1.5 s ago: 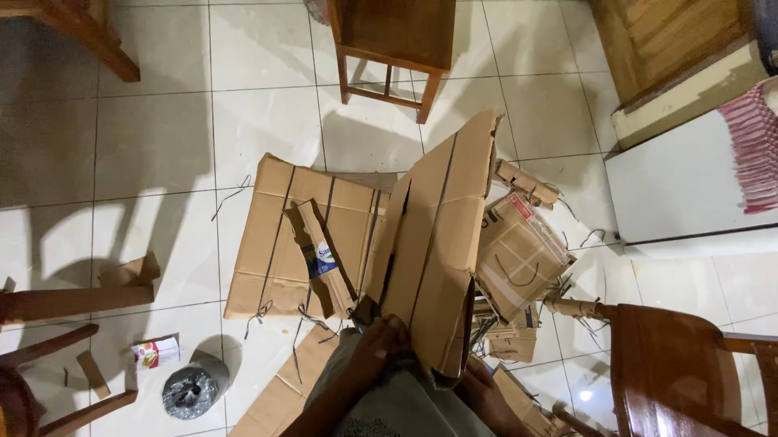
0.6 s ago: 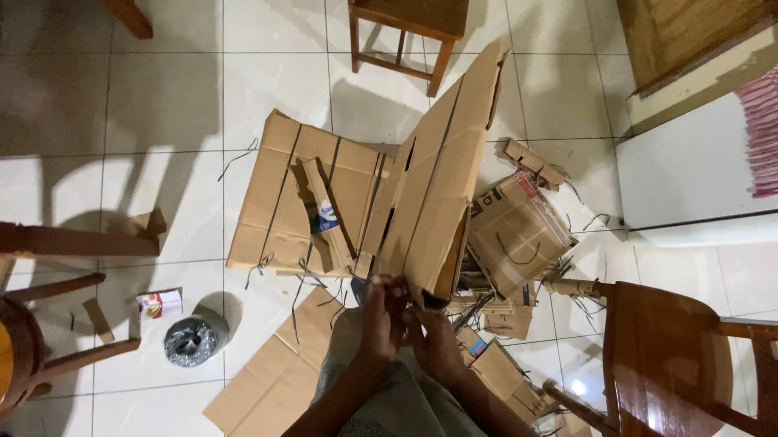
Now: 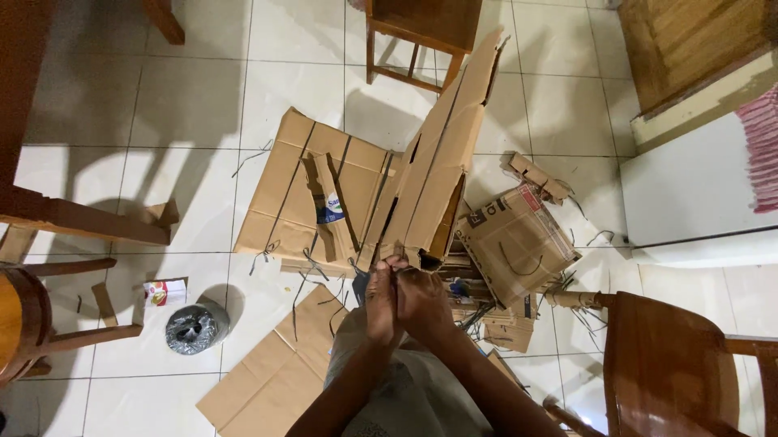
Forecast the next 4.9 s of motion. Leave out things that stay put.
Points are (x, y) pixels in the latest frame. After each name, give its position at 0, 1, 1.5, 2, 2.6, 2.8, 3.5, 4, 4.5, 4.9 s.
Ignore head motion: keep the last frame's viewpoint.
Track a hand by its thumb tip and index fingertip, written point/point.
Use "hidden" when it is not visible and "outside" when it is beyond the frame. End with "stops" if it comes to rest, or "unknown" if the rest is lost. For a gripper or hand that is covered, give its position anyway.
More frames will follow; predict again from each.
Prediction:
black plastic tying string: (400, 252) (394, 276) (391, 277) (396, 273) (393, 276) (396, 271) (407, 269) (413, 270) stops
left hand: (381, 263)/(397, 258) (366, 298)/(390, 298) (375, 307)/(396, 305) (371, 297)/(386, 292) (382, 276)/(396, 282) (384, 267)/(396, 265) (392, 261)/(404, 259) (411, 271)/(413, 271) (413, 272)/(412, 271) (414, 270)/(410, 277)
right hand: (396, 280)/(397, 282) (398, 289)/(396, 291) (391, 280)/(383, 283) (396, 279)/(391, 286) (402, 283)/(399, 290) (405, 292)/(395, 288) (421, 311)/(413, 308) (431, 330)/(423, 320) (434, 327)/(423, 317) (426, 293)/(425, 278)

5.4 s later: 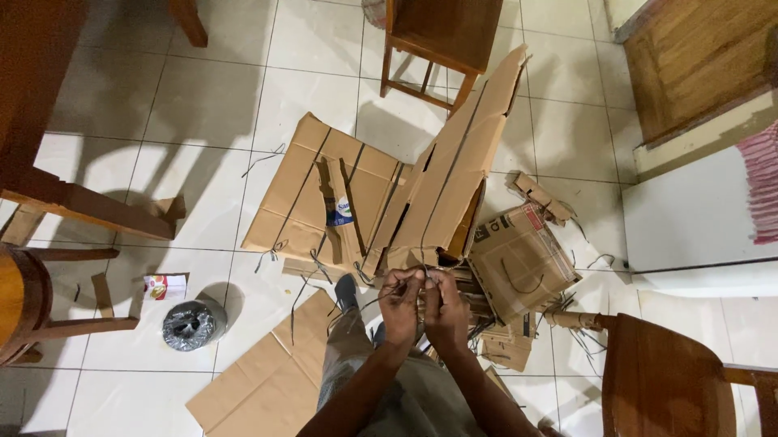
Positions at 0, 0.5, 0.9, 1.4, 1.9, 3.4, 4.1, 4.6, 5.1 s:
left hand: (417, 274)/(413, 279) (420, 280)/(419, 280) (418, 282)/(419, 279) (417, 276)/(418, 273) (419, 279)/(421, 266) (389, 223)/(396, 242) (405, 198)/(410, 216) (408, 200)/(410, 216) (403, 197)/(405, 219)
right hand: (429, 284)/(424, 278) (427, 283)/(427, 277) (435, 281)/(431, 282) (436, 279)/(433, 282) (428, 288)/(421, 277) (438, 291)/(432, 273) (441, 298)/(434, 287) (425, 313)/(424, 311) (427, 287)/(431, 306)

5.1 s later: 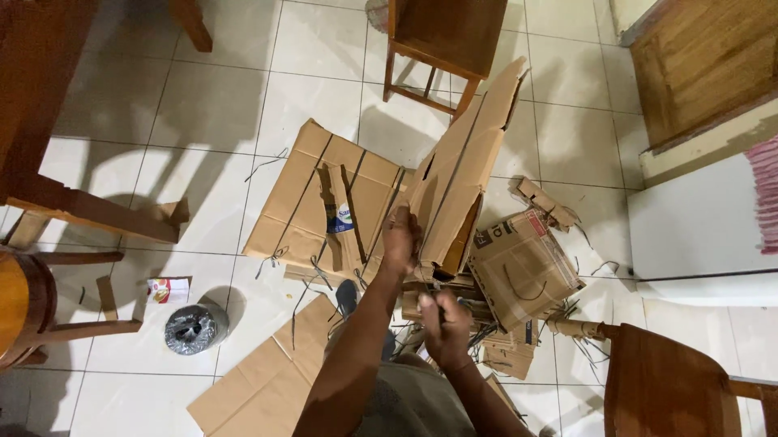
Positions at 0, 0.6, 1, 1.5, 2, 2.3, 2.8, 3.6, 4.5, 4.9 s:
left hand: (403, 206)/(404, 229) (373, 233)/(383, 255) (388, 241)/(394, 265) (394, 201)/(399, 224) (386, 270)/(395, 290) (397, 280)/(407, 296) (393, 264)/(406, 270) (427, 270)/(427, 272) (423, 274)/(425, 275) (414, 275)/(418, 268)
right hand: (426, 299)/(430, 318) (431, 287)/(437, 294) (435, 287)/(441, 286) (433, 288)/(430, 287) (434, 291)/(432, 280) (431, 288)/(427, 279) (428, 279)/(425, 276) (434, 282)/(431, 282) (430, 281)/(426, 275) (429, 281)/(425, 277)

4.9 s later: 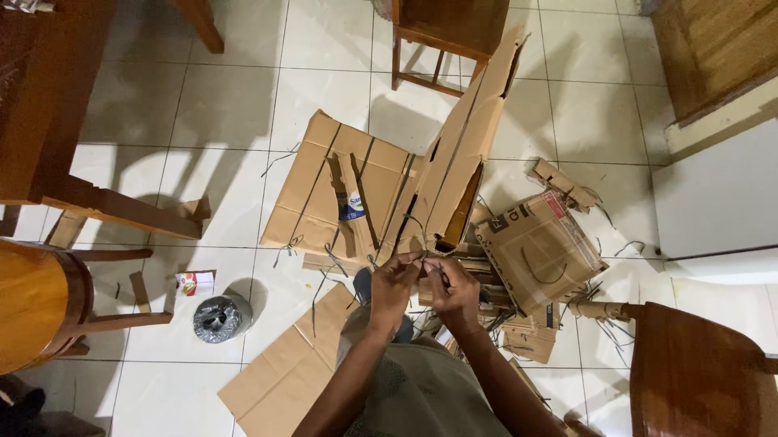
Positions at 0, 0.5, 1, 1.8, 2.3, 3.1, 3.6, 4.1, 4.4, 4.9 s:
left hand: (415, 262)/(420, 255) (419, 267)/(420, 262) (411, 266)/(411, 268) (415, 263)/(415, 268) (397, 231)/(397, 239) (409, 229)/(410, 227) (418, 218)/(413, 222) (415, 217)/(414, 217) (415, 218)/(414, 217) (421, 211)/(422, 206)
right hand: (430, 267)/(426, 263) (427, 271)/(422, 269) (424, 276)/(420, 274) (424, 277)/(423, 273) (432, 280)/(432, 281) (435, 279)/(429, 302) (434, 286)/(435, 305) (432, 294)/(442, 312) (433, 299)/(440, 323) (439, 294)/(434, 313)

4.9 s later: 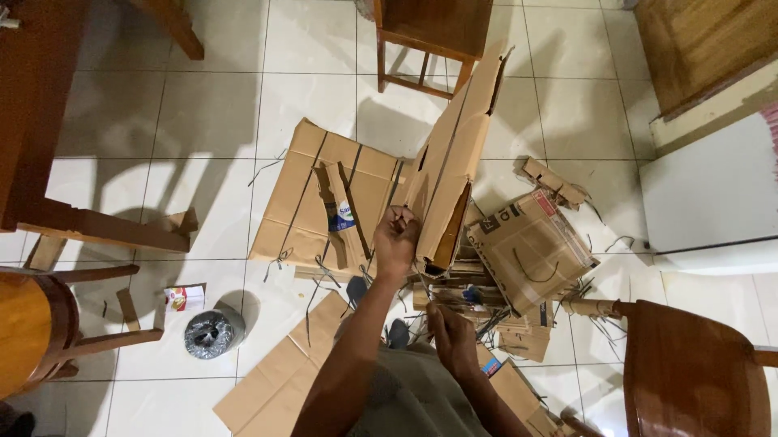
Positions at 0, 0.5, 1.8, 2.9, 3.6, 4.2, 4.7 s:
left hand: (412, 226)/(412, 221) (432, 271)/(410, 229) (407, 264)/(403, 234) (376, 344)/(375, 340) (308, 384)/(310, 380) (240, 419)/(244, 417) (240, 387)/(244, 382)
right hand: (433, 311)/(429, 330) (417, 304)/(415, 303) (416, 279)/(406, 262) (405, 253)/(426, 281) (400, 265)/(417, 277) (381, 421)/(383, 432) outside

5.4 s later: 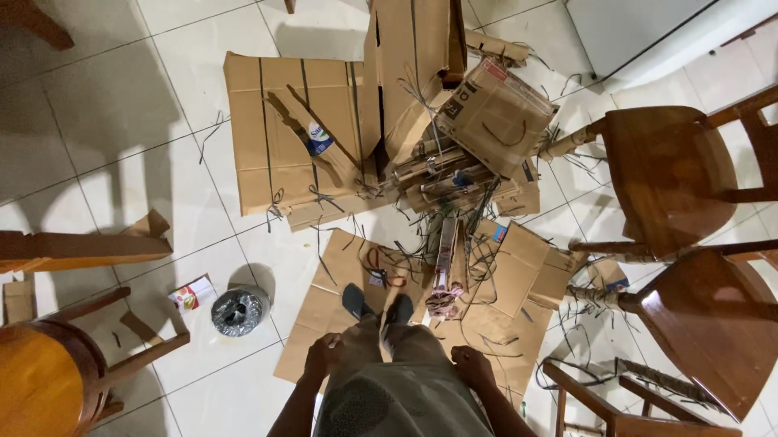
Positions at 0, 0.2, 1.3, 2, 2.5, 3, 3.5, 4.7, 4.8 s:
narrow folded cardboard strip: (455, 257) (455, 257) (455, 257) (455, 257) (452, 254) (421, 250) (392, 263) (400, 188) (399, 187)
left hand: (344, 345)/(342, 339) (367, 358)/(345, 360) (381, 325)/(377, 323) (376, 276)/(375, 277) (383, 265)/(380, 265) (393, 264)/(394, 262) (389, 270)/(389, 251) (395, 192)/(381, 172) (393, 189)/(380, 171)
right hand: (454, 352)/(453, 353) (457, 348)/(455, 349) (442, 314)/(443, 316) (424, 270)/(426, 270) (437, 275)/(440, 272) (432, 268)/(434, 261) (397, 273)/(404, 262) (394, 192)/(417, 176) (393, 190)/(413, 173)

